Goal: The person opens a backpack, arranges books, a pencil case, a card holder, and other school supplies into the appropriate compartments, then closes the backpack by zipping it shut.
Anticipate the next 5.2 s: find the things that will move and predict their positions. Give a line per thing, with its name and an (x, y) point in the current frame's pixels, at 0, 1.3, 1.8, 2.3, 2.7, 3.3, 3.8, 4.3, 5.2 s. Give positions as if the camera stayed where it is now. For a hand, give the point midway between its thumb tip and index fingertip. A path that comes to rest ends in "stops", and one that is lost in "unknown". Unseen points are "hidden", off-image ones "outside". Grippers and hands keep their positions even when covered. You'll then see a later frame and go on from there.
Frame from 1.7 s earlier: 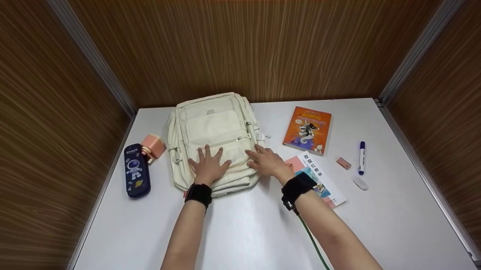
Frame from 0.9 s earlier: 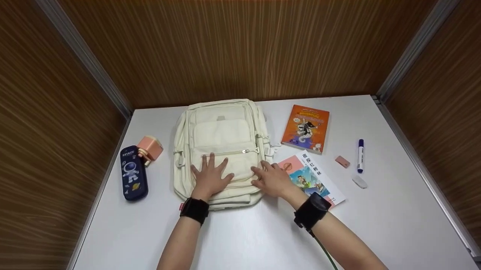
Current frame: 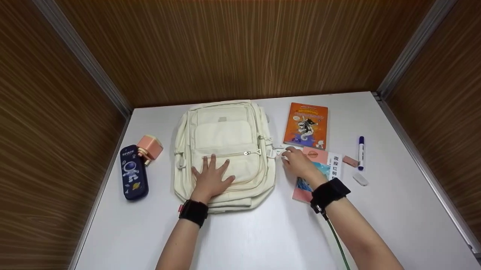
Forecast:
cream backpack: (225, 155) (225, 155) (225, 155) (225, 155) (225, 155) (225, 155) (224, 157) (225, 146) (225, 142)
right hand: (285, 155) (282, 149) (281, 147) (282, 146) (283, 147) (281, 168) (281, 171) (282, 154) (285, 162)

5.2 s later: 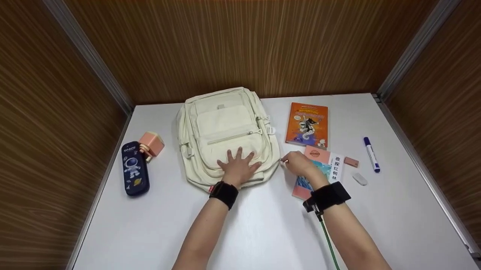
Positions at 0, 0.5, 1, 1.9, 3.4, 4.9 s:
right hand: (288, 160) (283, 162) (276, 165) (267, 169) (260, 155) (260, 152)

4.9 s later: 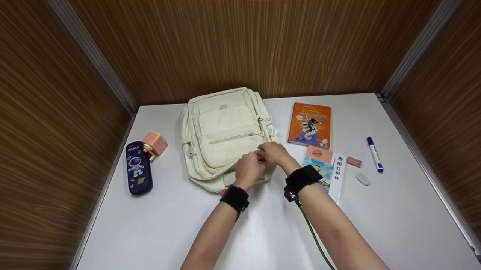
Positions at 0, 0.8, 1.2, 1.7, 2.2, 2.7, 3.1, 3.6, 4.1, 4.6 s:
left hand: (264, 163) (252, 169) (253, 165) (246, 168) (237, 171) (227, 174) (228, 173) (225, 176) (218, 177) (205, 180)
right hand: (262, 152) (262, 153) (263, 153) (264, 153) (265, 154) (264, 154) (243, 160) (242, 163) (246, 163) (246, 164)

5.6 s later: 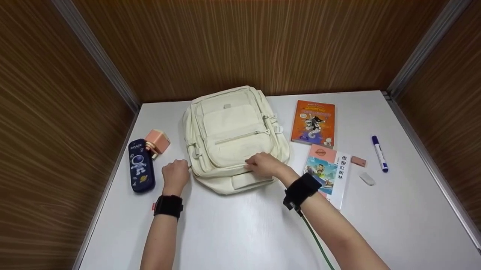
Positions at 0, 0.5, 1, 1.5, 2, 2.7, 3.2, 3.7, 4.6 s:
left hand: (190, 168) (187, 155) (188, 153) (230, 155) (239, 159) (235, 143) (228, 130) (218, 115) (213, 113)
right hand: (249, 164) (249, 167) (250, 166) (250, 162) (255, 154) (256, 140) (254, 165) (255, 182) (266, 175)

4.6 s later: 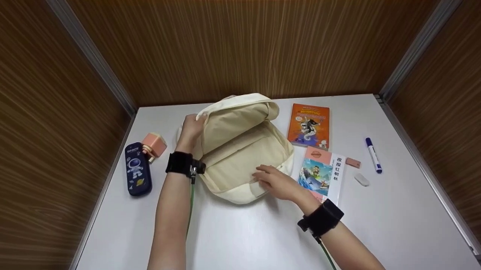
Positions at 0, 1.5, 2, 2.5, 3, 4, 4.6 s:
pink and white illustrated book: (320, 177) (312, 177) (312, 176) (312, 176) (313, 176) (320, 170) (324, 156)
right hand: (262, 177) (315, 174) (330, 190) (329, 191) (329, 190) (342, 170) (348, 152)

